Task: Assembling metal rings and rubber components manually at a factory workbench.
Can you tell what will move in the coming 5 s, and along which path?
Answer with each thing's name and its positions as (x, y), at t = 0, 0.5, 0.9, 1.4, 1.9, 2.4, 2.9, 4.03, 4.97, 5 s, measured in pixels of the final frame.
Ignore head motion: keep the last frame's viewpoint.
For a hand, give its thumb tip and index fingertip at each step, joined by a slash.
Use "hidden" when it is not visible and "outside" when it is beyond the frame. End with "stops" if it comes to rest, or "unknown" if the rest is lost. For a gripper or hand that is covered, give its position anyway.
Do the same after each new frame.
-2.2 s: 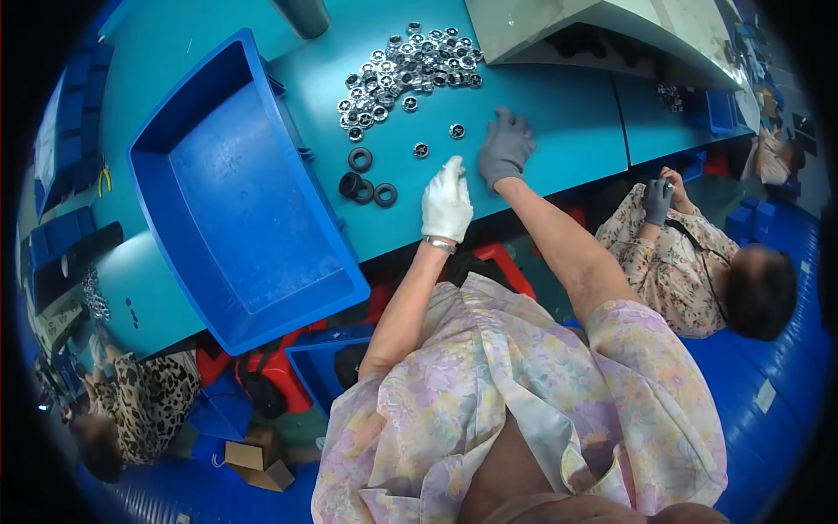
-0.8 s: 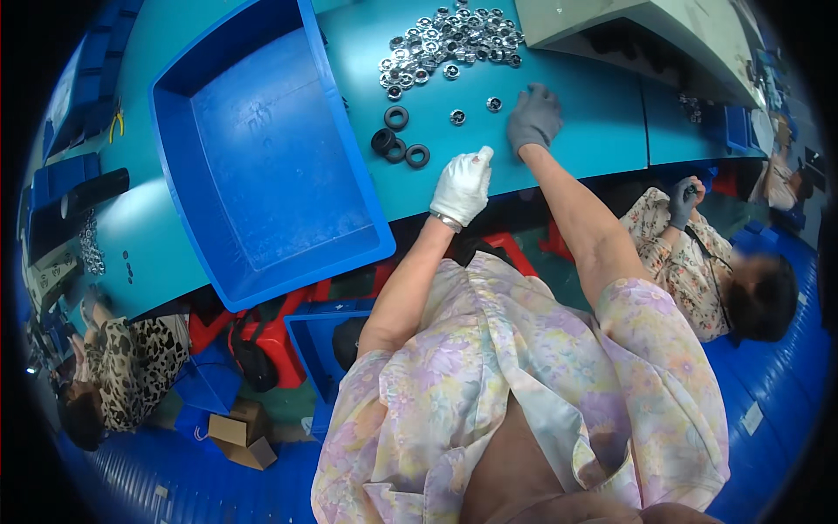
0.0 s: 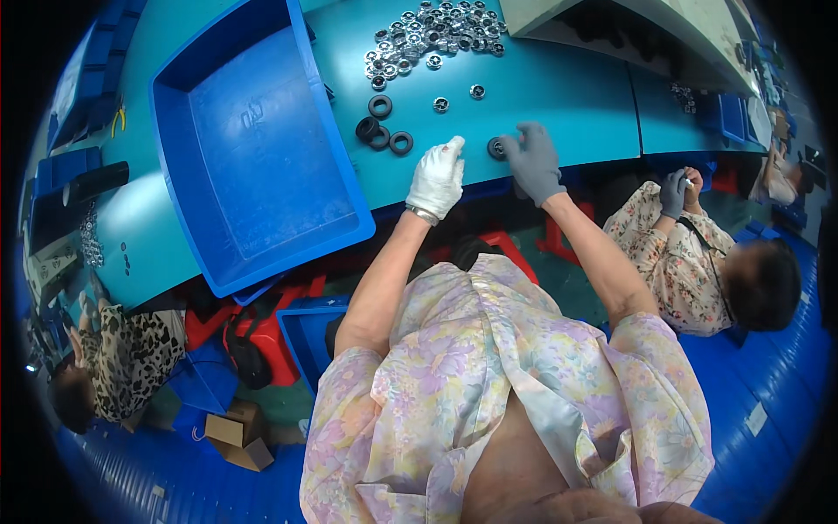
black toy wheel with chrome hub: (499, 148) (496, 145) (494, 142) (485, 150) (426, 177) (437, 152) (437, 151) (439, 159) stops
black rubber tire: (401, 143) (401, 143) (401, 143) (401, 143) (411, 140) (483, 89) (483, 95) hidden hidden hidden
left hand: (461, 165)/(463, 144) (458, 167)/(459, 149) (465, 163)/(463, 141) (488, 164)/(484, 149) (436, 190)/(427, 172) (449, 162)/(435, 141) (452, 162)/(435, 138) (454, 166)/(435, 146) (449, 171)/(434, 140) (449, 171)/(433, 140)
right hand: (501, 141)/(517, 130) (482, 112)/(490, 103) (527, 96)/(524, 96) (510, 107)/(509, 101) (414, 153)/(410, 130) (480, 99)/(480, 74) (482, 108)/(482, 82) (489, 62)/(492, 53) (490, 99)/(493, 91) (489, 99)/(492, 91)

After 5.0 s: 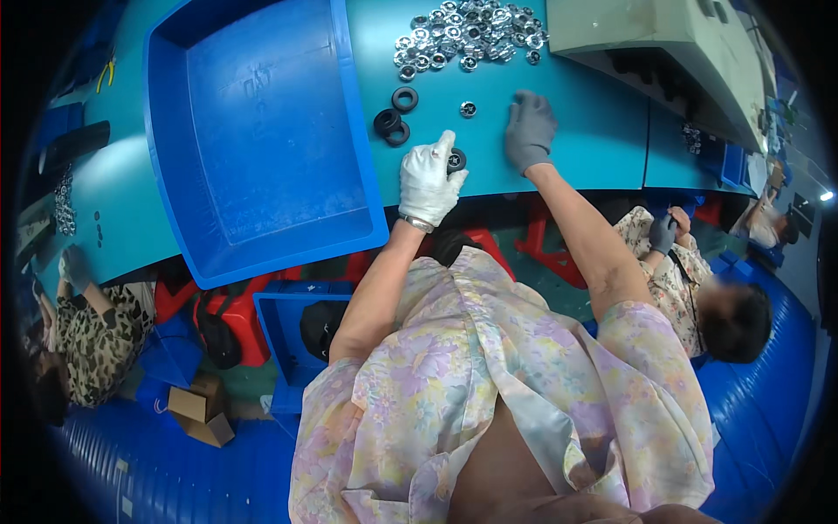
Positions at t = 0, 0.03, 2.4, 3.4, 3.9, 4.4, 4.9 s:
black rubber tire: hidden hidden (519, 138) (517, 146) (519, 146) (505, 150) (491, 155)
right hand: (513, 106)/(517, 98) (512, 105)/(516, 98) (524, 84)/(524, 75) (523, 101)/(524, 92) (533, 99)/(532, 92) (516, 102)/(519, 97) (523, 113)/(524, 110)

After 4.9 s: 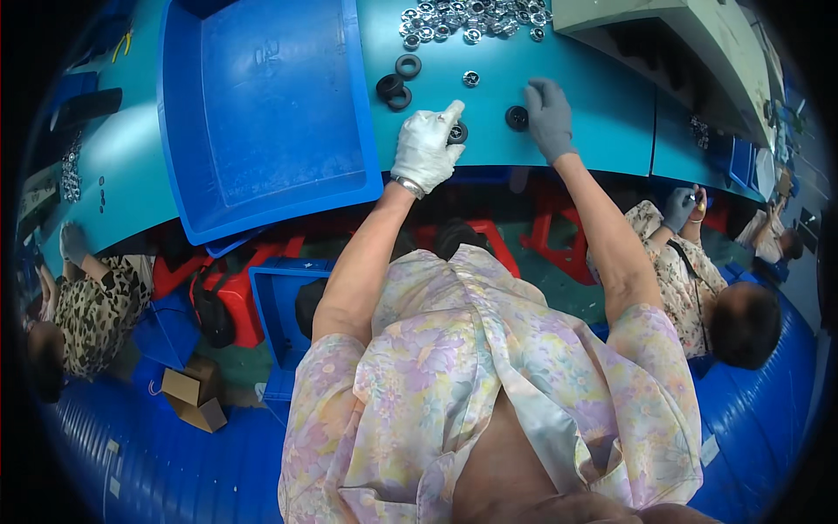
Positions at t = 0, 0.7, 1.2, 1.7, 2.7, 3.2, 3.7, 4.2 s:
black rubber tire: (409, 65) (406, 64) (487, 76) (477, 80) (499, 87) (509, 93) stops
left hand: (460, 148)/(461, 108) (463, 156)/(455, 120) stops
right hand: (528, 92)/(529, 89) (425, 72)/(405, 56) (491, 87)/(492, 61) (482, 93)/(479, 67) (502, 98)/(503, 76) (510, 104)/(513, 80) (510, 108)/(513, 82) (512, 110)/(514, 84)

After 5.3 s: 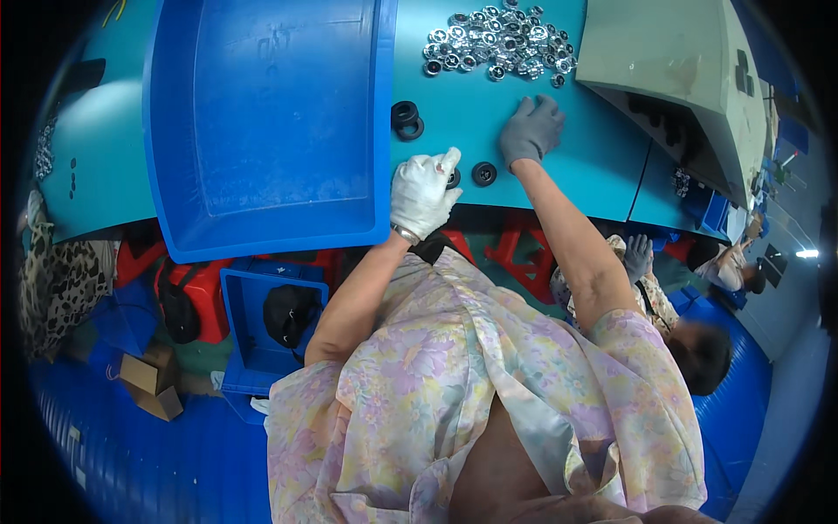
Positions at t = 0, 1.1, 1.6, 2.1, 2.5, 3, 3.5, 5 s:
black rubber tire: hidden hidden (520, 141) (521, 150) (523, 162) (523, 160) (523, 159) hidden
left hand: (457, 193)/(454, 164) (457, 190)/(456, 159) (457, 187)/(456, 155) (453, 186)/(455, 152) (454, 186)/(454, 155) (453, 188)/(454, 154) (451, 187)/(454, 150) (449, 185)/(454, 143)
right hand: (526, 99)/(543, 100) (501, 94)/(519, 78) (529, 91)/(534, 82) (510, 157)/(527, 140) (530, 112)/(538, 106) (515, 112)/(514, 110) (542, 114)/(542, 107) (523, 106)/(525, 101)

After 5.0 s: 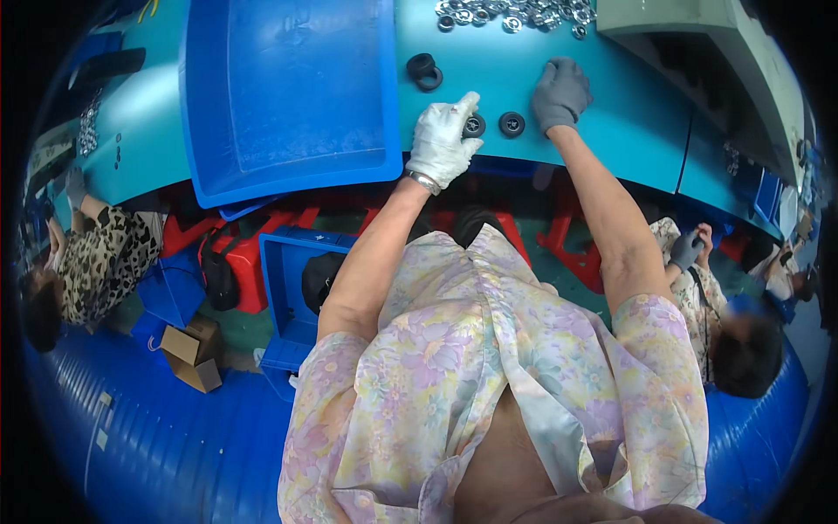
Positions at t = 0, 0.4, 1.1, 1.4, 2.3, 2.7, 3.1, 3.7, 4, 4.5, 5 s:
black rubber tire: (420, 67) (420, 67) (509, 32) (532, 53) (512, 64) (508, 67) (507, 69) (508, 71) (514, 66) (510, 64) (502, 66)
chrome wheel hub: (512, 24) (512, 24) (512, 24) (512, 24) hidden hidden (498, 65) (499, 64) (503, 62) hidden hidden
left hand: (478, 144)/(477, 98) (481, 143)/(478, 108) (482, 145)/(482, 109) stops
right hand: (550, 66)/(553, 63) (464, 64)/(464, 51) (508, 47)/(513, 38) (530, 70)/(534, 59) (513, 78)/(521, 56) (510, 82)/(515, 55) (515, 79)/(517, 52) (506, 79)/(522, 52) (513, 81)/(524, 54) (511, 76)/(515, 49) (507, 61)/(513, 44)

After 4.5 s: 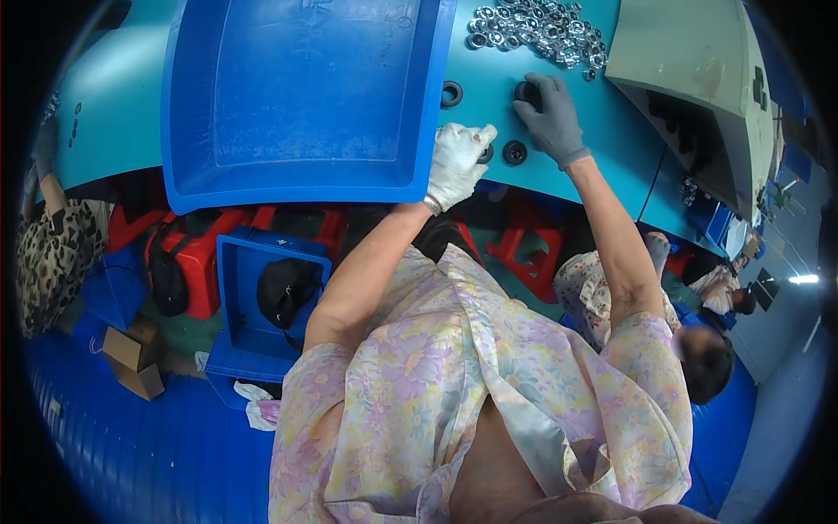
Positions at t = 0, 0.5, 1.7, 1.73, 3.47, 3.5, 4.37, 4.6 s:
left hand: (483, 168)/(490, 138) (483, 169)/(491, 137) (518, 113)/(521, 73) (518, 113)/(521, 75) (512, 123)/(516, 85) (513, 123)/(516, 85) (474, 156)/(468, 130) (473, 145)/(465, 122)
right hand: (519, 103)/(529, 77) (520, 89)/(527, 73) (530, 93)/(529, 86) (530, 94)/(528, 86) (533, 70)/(534, 70) (533, 69)/(535, 69) (498, 74)/(500, 63) (494, 72)/(498, 62)

